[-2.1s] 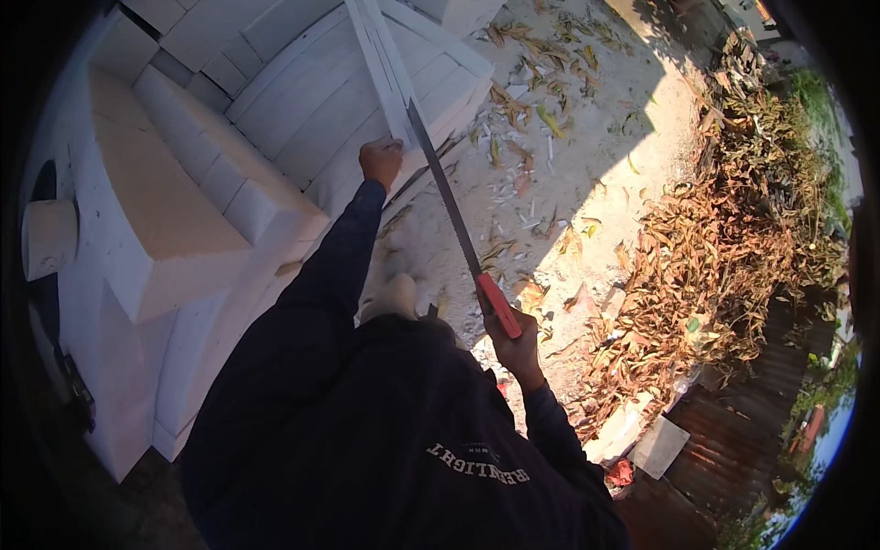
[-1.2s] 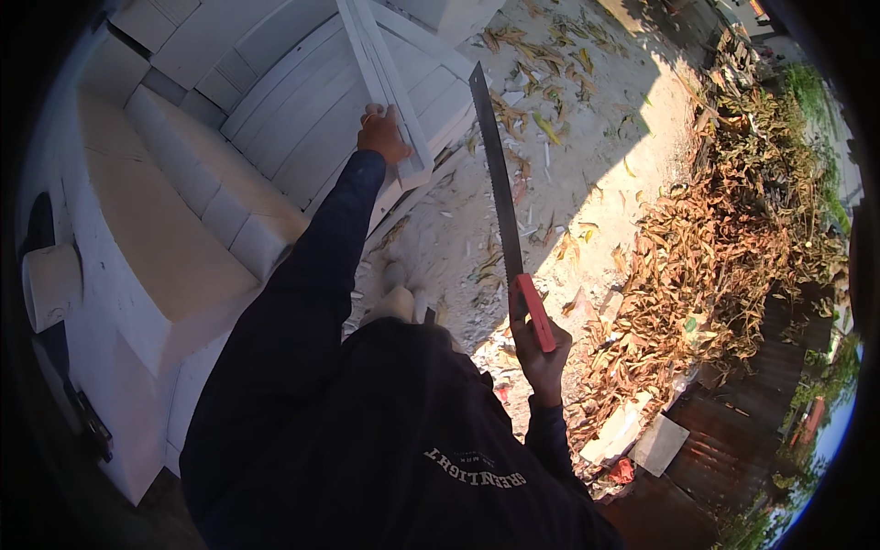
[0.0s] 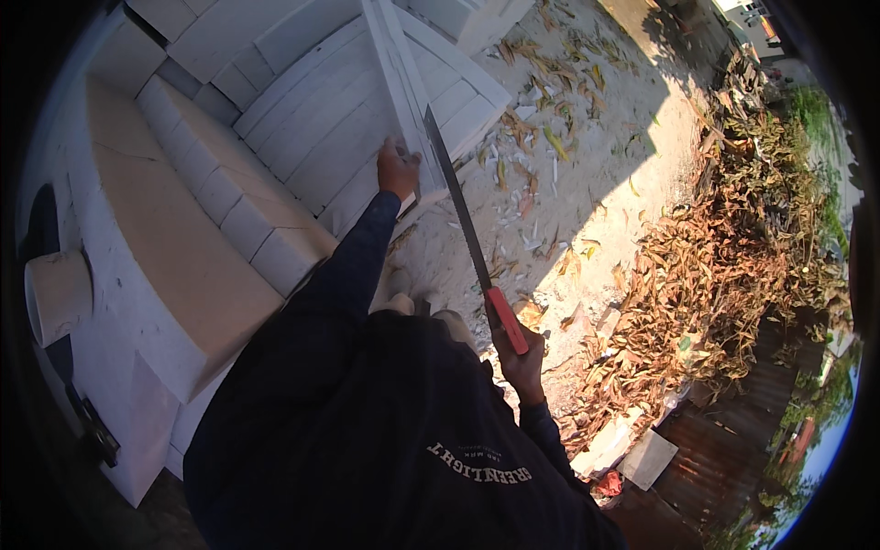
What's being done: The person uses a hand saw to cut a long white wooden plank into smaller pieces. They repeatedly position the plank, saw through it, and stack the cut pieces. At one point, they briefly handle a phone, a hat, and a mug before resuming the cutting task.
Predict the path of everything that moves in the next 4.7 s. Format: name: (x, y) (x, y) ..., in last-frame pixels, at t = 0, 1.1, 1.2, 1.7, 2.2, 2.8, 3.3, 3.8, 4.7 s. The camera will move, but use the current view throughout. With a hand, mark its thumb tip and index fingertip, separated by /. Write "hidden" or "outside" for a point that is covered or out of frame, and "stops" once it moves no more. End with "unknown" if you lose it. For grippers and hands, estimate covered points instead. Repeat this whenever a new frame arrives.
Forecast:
hand saw with red handle: (467, 231) (467, 210) (466, 210) (456, 209) (458, 208) (467, 196) (464, 198) (446, 180) (451, 153)
right hand: (500, 328)/(498, 330) (497, 302)/(500, 309) (495, 299)/(499, 308) (490, 298)/(487, 269) (484, 297)/(483, 293) (496, 287)/(495, 284) (494, 282)/(495, 285) (476, 265)/(475, 229) (482, 239)/(486, 243)

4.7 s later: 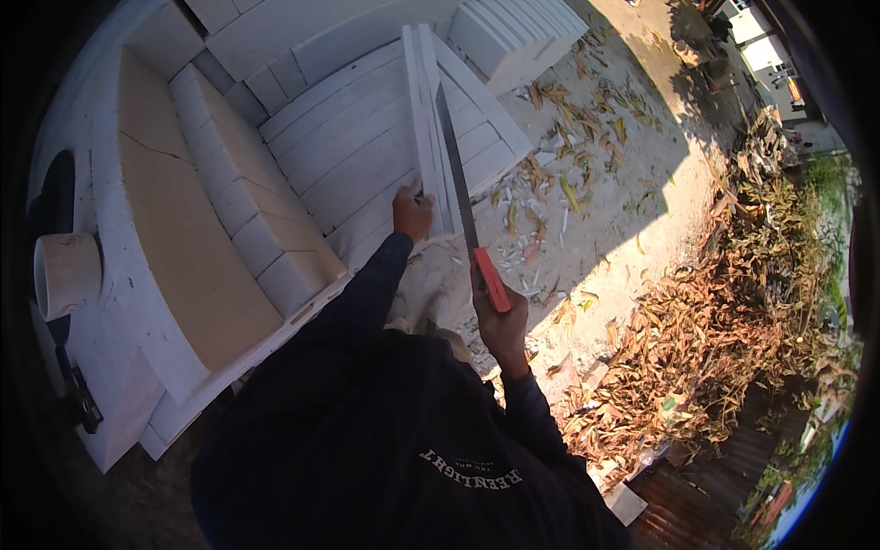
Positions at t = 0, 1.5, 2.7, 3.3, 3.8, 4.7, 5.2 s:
hand saw with red handle: (463, 203) (454, 183) (506, 153) (471, 122) (466, 121) hidden hidden
long white block with lengthwise cut: (432, 126) (433, 127) (433, 133) (409, 144) (403, 144) (443, 114) (473, 124)
left hand: (430, 197)/(419, 179) (430, 197)/(420, 177) (414, 207)/(419, 228) (449, 247)/(425, 237) (374, 249)/(406, 238) (451, 210)/(461, 197) (439, 184)/(450, 206)
right hand: (480, 291)/(483, 295) (472, 263)/(476, 264) (506, 220)/(510, 211) (469, 197)/(476, 165) (461, 199)/(469, 166) (443, 213)/(488, 183) (509, 188)/(531, 171)

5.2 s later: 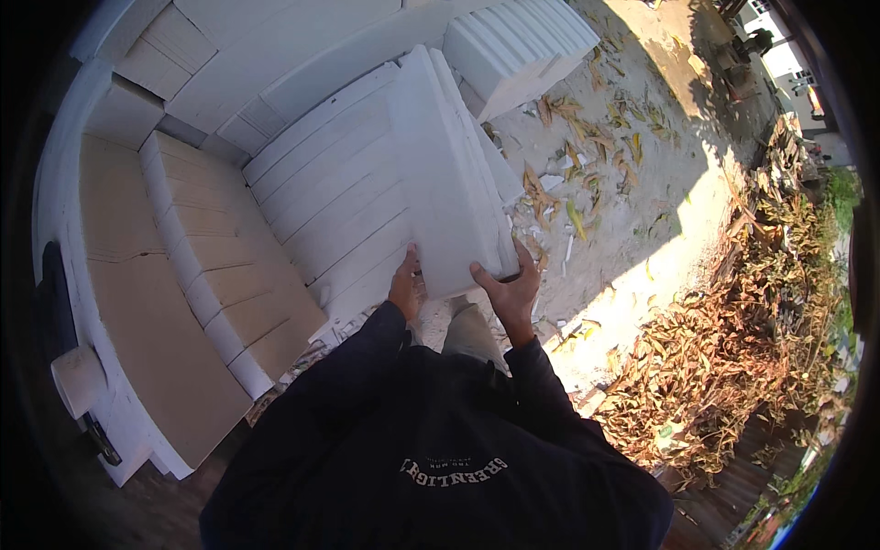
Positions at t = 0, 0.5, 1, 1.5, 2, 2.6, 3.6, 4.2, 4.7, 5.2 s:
hand saw with red handle: hidden (438, 182) (438, 182) (438, 182) hidden hidden (430, 197) (476, 229) (366, 323) (358, 361)
long white block with lengthwise cut: (447, 179) (510, 170) (522, 172) (540, 188) (502, 194) (436, 194) (379, 213) (370, 238) stops
left hand: (411, 245)/(428, 260) (473, 197)/(479, 196) (532, 186)/(512, 193) (517, 185)/(504, 188) (424, 222)/(432, 223) (414, 234)/(382, 232) (393, 292)/(354, 271) (347, 308)/(344, 305) (417, 371)/(400, 359) (395, 386)/(388, 377)
right hand: (475, 265)/(506, 238) (574, 231)/(559, 228) (568, 235)/(550, 231) (568, 242)/(552, 239) (536, 250)/(543, 243) (428, 303)/(471, 257) (428, 255)/(433, 254) (491, 293)/(488, 290) (413, 373)/(399, 366) (407, 410)/(407, 378)

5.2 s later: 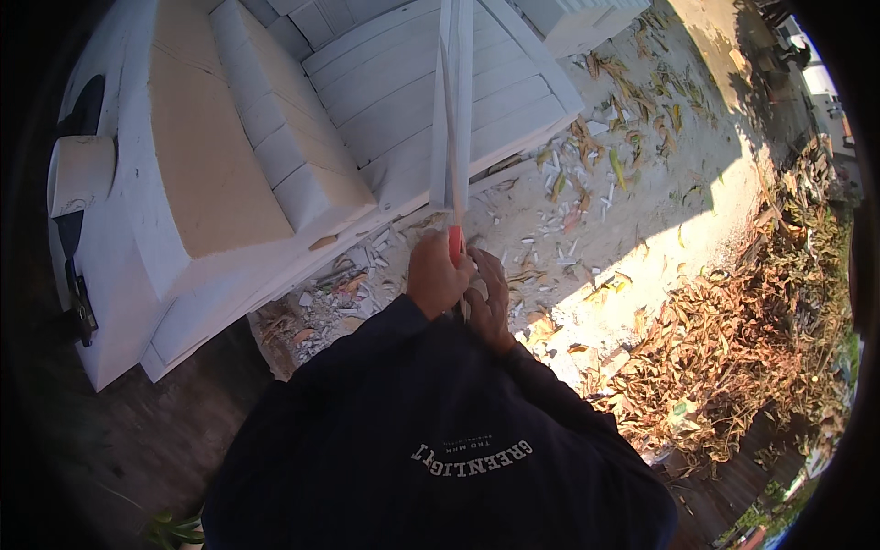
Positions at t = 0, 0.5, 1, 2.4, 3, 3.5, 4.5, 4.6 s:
hand saw with red handle: (451, 172) (450, 146) (452, 148) (469, 176) (539, 160) (577, 265) (574, 123) (545, 113)
left hand: (462, 253)/(454, 243) (450, 239)/(437, 234) (435, 191)/(435, 182) (442, 191)/(440, 185) (444, 194)/(434, 173) (462, 123)/(451, 90) (433, 124)/(429, 112) (430, 135)/(422, 125)
right hand: (471, 285)/(476, 244) (436, 284)/(457, 233) (432, 250)/(460, 212) (468, 268)/(469, 277) (507, 268)/(510, 272) (555, 318)/(553, 305) (593, 210)/(596, 212) (570, 196)/(575, 207)

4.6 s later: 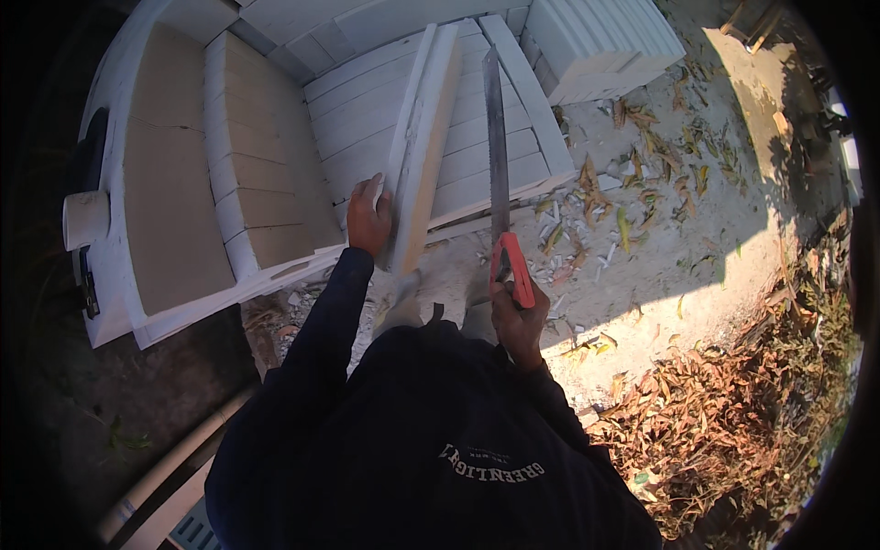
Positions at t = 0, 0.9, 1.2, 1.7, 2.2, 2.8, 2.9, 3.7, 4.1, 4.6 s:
hand saw with red handle: (499, 186) (369, 200) (363, 201) (358, 200) (369, 178) (365, 191) (365, 188) (378, 200) (368, 206) (367, 209)
left hand: (387, 192)/(382, 180) (397, 223)/(399, 220) (395, 219)/(398, 221) (397, 218)/(402, 220) (397, 221)/(403, 218) (397, 220)/(400, 224) stops
right hand: (499, 284)/(505, 295) (386, 277)/(394, 261) (373, 271)/(391, 241) (368, 270)/(390, 239) (370, 250)/(401, 221) (372, 266)/(396, 235) (373, 263)/(396, 232) (391, 266)/(397, 274) (380, 276)/(396, 257) (376, 279)/(397, 258)

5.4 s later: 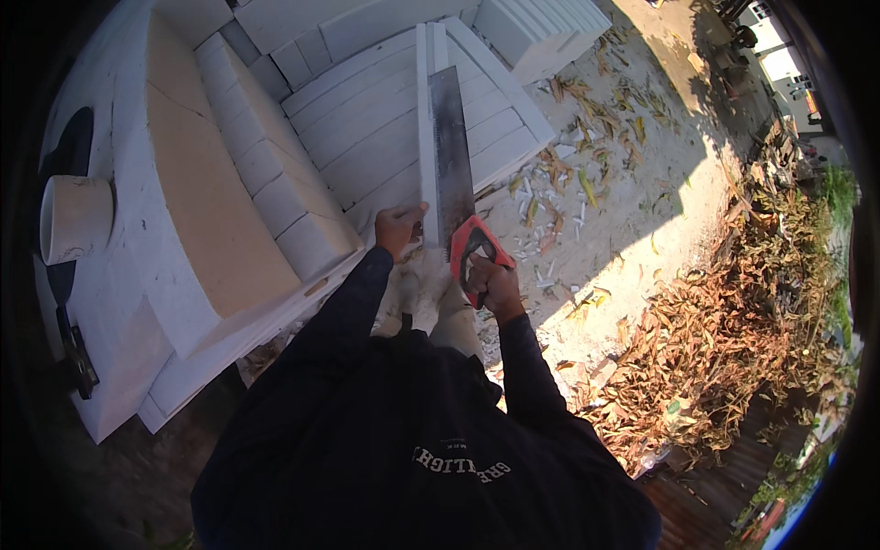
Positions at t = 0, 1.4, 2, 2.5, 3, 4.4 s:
hand saw with red handle: (455, 186) (511, 114) (478, 105) stops
long white block with lengthwise cut: (433, 131) (418, 138) (422, 153) (446, 135) (551, 108) (666, 119)
left hand: (425, 205)/(423, 213) (408, 242)/(423, 238) (447, 257)/(436, 253) (411, 244)/(423, 233) (521, 124)/(477, 112) (650, 92)/(627, 77)
right hand: (475, 256)/(478, 265) (511, 179)/(519, 145) (442, 132)/(465, 128) (433, 100)/(461, 94) (598, 108)/(579, 103) (697, 144)/(684, 139)

